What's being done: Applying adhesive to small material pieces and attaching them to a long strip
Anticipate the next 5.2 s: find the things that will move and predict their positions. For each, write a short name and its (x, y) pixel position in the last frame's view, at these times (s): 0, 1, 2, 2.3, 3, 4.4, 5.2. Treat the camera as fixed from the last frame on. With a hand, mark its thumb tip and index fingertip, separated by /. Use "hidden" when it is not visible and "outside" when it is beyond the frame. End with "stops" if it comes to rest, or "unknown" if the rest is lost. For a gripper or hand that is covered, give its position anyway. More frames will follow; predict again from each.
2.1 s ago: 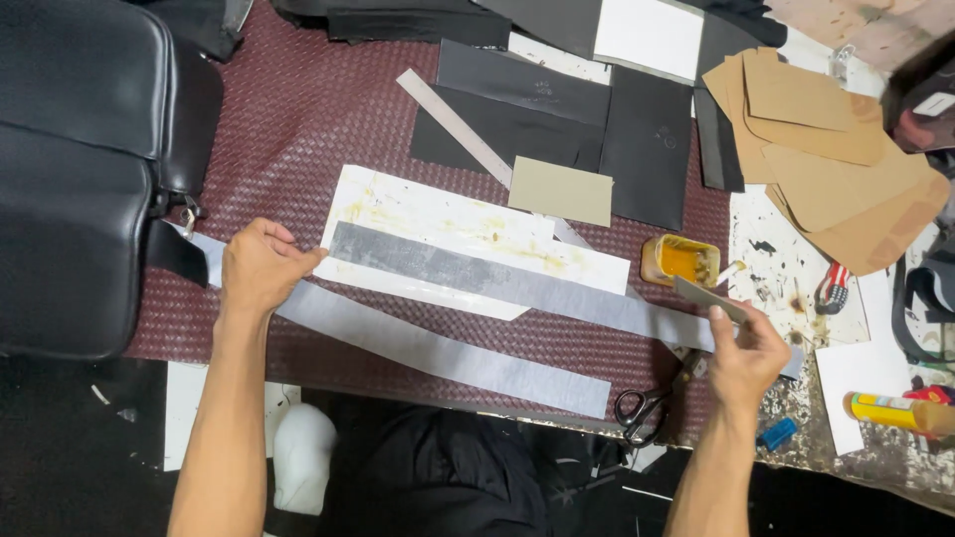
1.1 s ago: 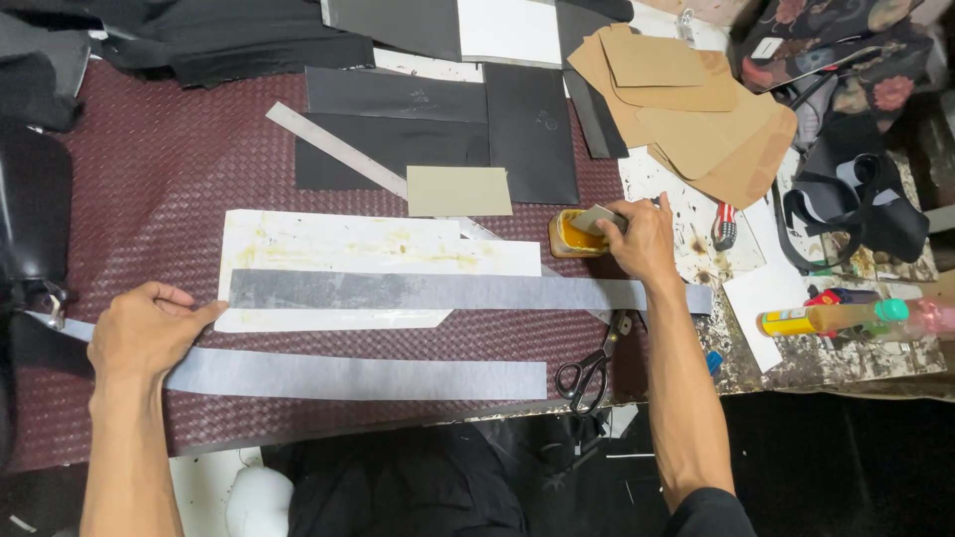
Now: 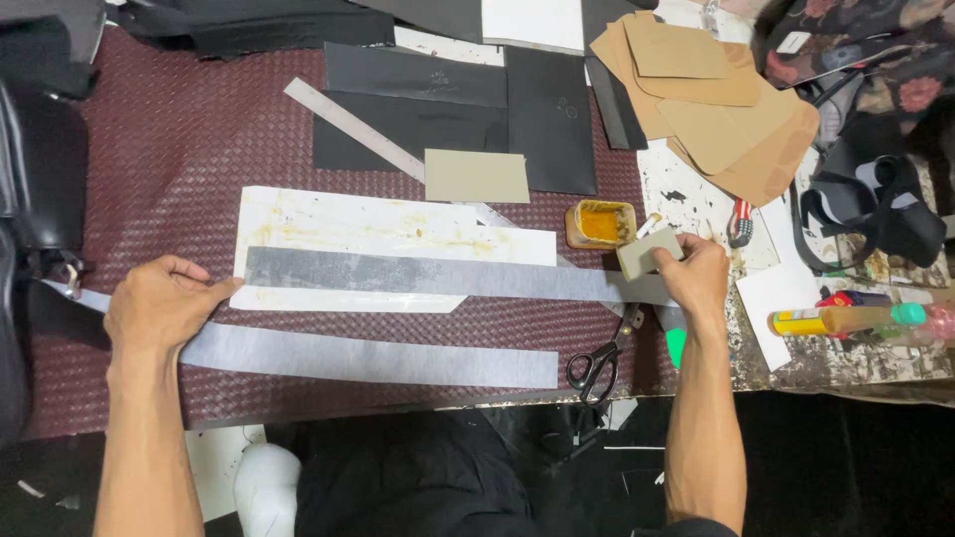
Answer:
small beige glue spreader card: (649, 254) (458, 272) (439, 265) (453, 271) (620, 214) (449, 269) (461, 272)
right hand: (661, 252)/(658, 247) (461, 278)/(470, 282) (442, 273)/(452, 273) (461, 276)/(468, 277) (628, 215)/(636, 213) (454, 269)/(463, 281) (464, 271)/(478, 282)

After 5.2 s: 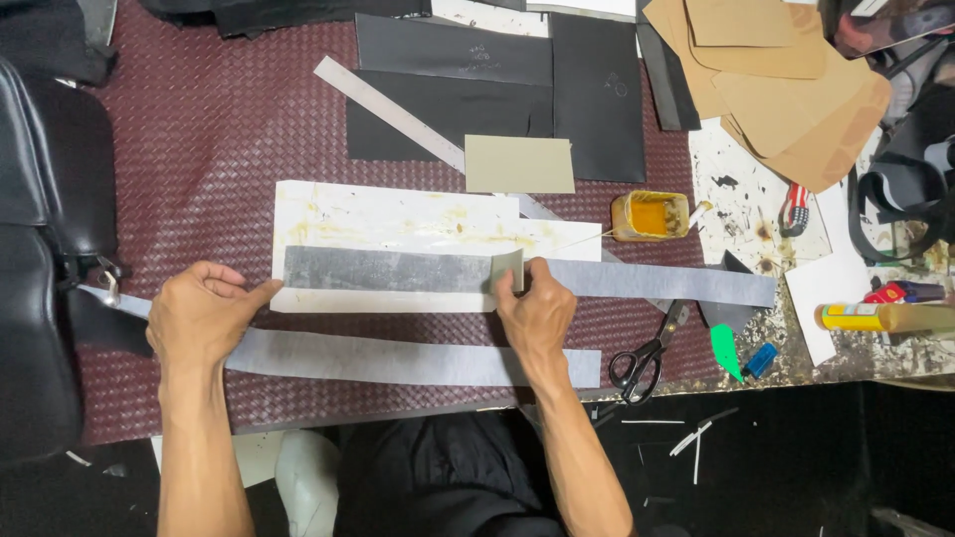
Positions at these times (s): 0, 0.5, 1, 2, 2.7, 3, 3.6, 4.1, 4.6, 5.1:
small beige glue spreader card: (507, 270) (569, 273) (539, 271) (636, 286) (590, 267) (638, 290) (641, 283) (636, 294) (631, 293) (617, 276)
long gray glue-coated strip: (530, 274) (530, 274) (530, 274) (530, 274) (530, 274) (530, 274) (530, 274) (530, 274) (548, 279) (552, 280)
left hand: (278, 284)/(243, 291) (281, 282)/(245, 290) (278, 284)/(245, 290) (276, 286)/(249, 286) (273, 287)/(258, 286) (272, 286)/(254, 286) (270, 293)/(252, 284) (269, 288)/(258, 272) (273, 267)/(243, 249) (293, 271)/(265, 245)
right hand: (511, 270)/(524, 281) (574, 272)/(584, 282) (542, 271)/(553, 284) (647, 295)/(642, 287) (597, 267)/(593, 281) (648, 293)/(649, 295) (647, 287)/(646, 289) (641, 296)/(649, 291) (638, 297)/(642, 289) (604, 289)/(615, 282)

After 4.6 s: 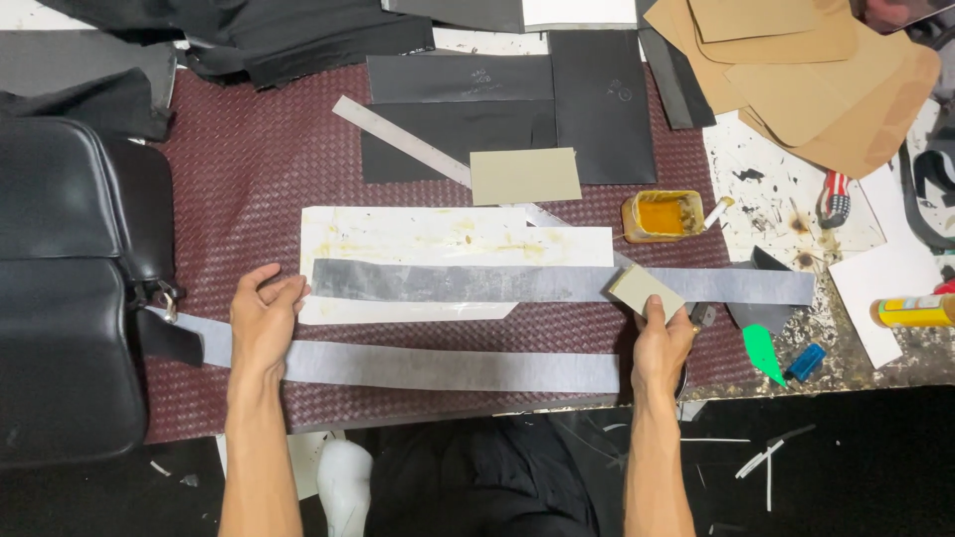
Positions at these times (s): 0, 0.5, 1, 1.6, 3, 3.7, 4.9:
small beige glue spreader card: (646, 292) (623, 275) (418, 306) (465, 307) (614, 286) (625, 285) (618, 271)
long gray glue-coated strip: (561, 283) (557, 282) (557, 282) (557, 282) (561, 287) (558, 285) (501, 275)
left hand: (299, 282)/(276, 269) (314, 284)/(290, 263) (411, 316)/(417, 327) (457, 309)/(451, 300) (307, 282)/(281, 263) (302, 277)/(277, 257) (224, 278)/(205, 268)
right hand: (652, 296)/(659, 288) (611, 288)/(622, 281) (528, 306)/(525, 278) (587, 294)/(578, 265) (615, 308)/(633, 295) (623, 309)/(643, 297) (615, 292)/(635, 282)

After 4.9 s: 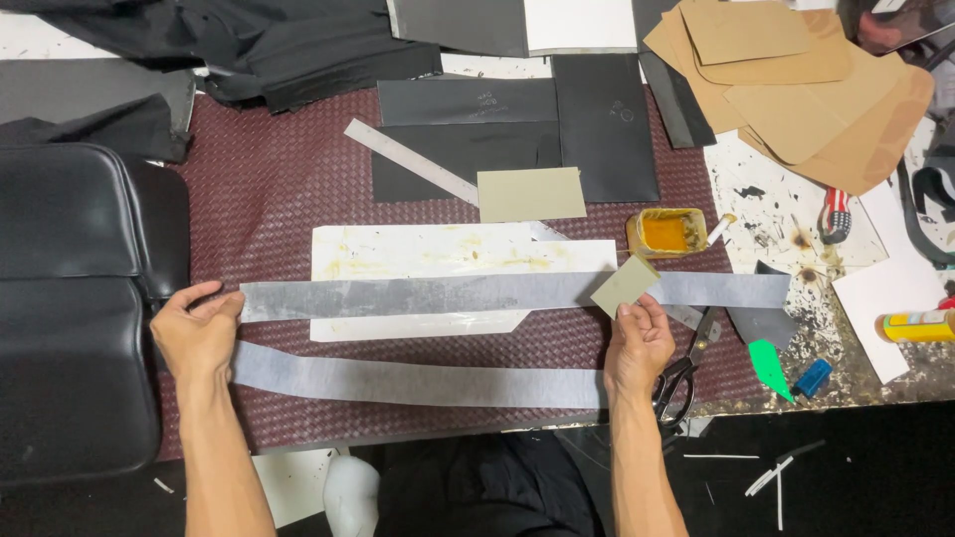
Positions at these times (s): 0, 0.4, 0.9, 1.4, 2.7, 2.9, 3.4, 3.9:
small beige glue spreader card: (625, 286) (642, 298) (665, 308) (749, 285) (715, 224) (724, 239) (680, 302) (508, 298)
long gray glue-coated strip: (510, 291) (501, 292) (498, 292) (485, 292) stops
left hand: (239, 295)/(221, 285) (219, 297)/(210, 291) (187, 304)/(202, 288) (345, 349)/(349, 354) (373, 344)/(362, 324) stops
right hand: (622, 308)/(642, 297) (639, 319)/(659, 310) (662, 331)/(677, 329) (736, 297)/(753, 293) (727, 231)/(733, 221) (736, 240)/(744, 234) (689, 299)/(684, 285) (510, 308)/(517, 308)

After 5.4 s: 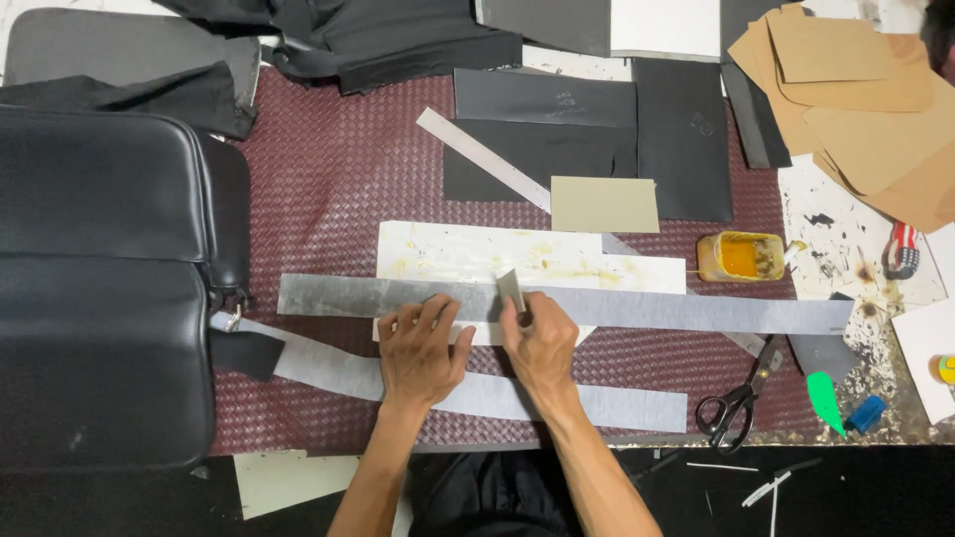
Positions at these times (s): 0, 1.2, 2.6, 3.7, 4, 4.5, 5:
small beige glue spreader card: (510, 291) (787, 261) (645, 313) (535, 306) (529, 302) (546, 301) (802, 257)
right hand: (511, 302)/(518, 310) (791, 268)/(797, 270) (650, 322)/(652, 313) (541, 307)/(539, 308) (532, 306)/(530, 302) (545, 309)/(550, 308) (809, 264)/(809, 277)

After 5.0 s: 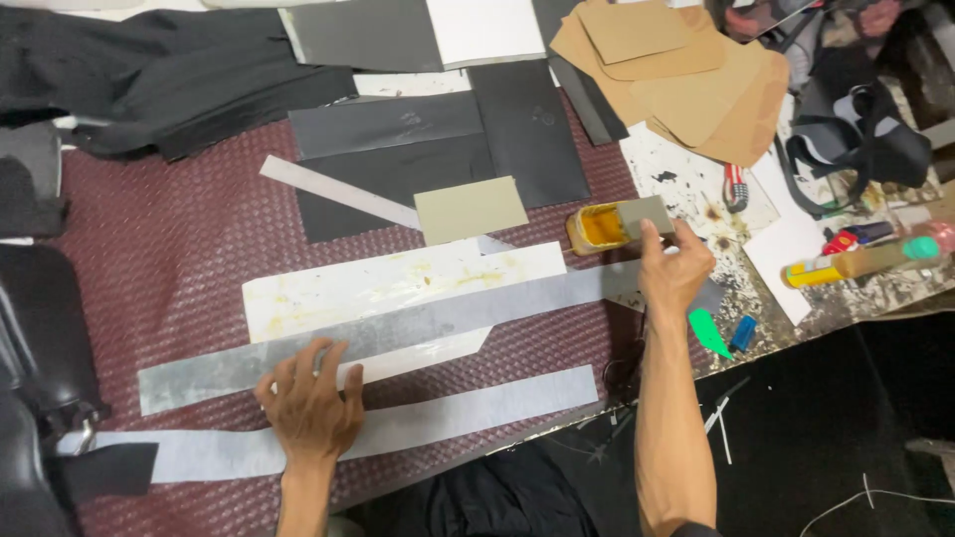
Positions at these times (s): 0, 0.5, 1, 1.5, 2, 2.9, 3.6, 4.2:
small beige glue spreader card: (643, 218) (622, 218) (636, 221) (642, 244) (631, 266) (507, 256) (458, 307) (435, 318)
left hand: (356, 364)/(344, 350) (279, 355)/(237, 337) (52, 351)/outside (337, 400)/(320, 380) (386, 399)/(370, 377) (394, 385)/(366, 352) (410, 380)/(384, 356) (406, 379)/(381, 357)
right hand: (649, 223)/(654, 234) (624, 221)/(633, 234) (637, 223)/(645, 242) (645, 243)/(657, 272) (630, 275)/(634, 253) (510, 262)/(511, 257) (462, 314)/(471, 312) (440, 323)/(442, 320)

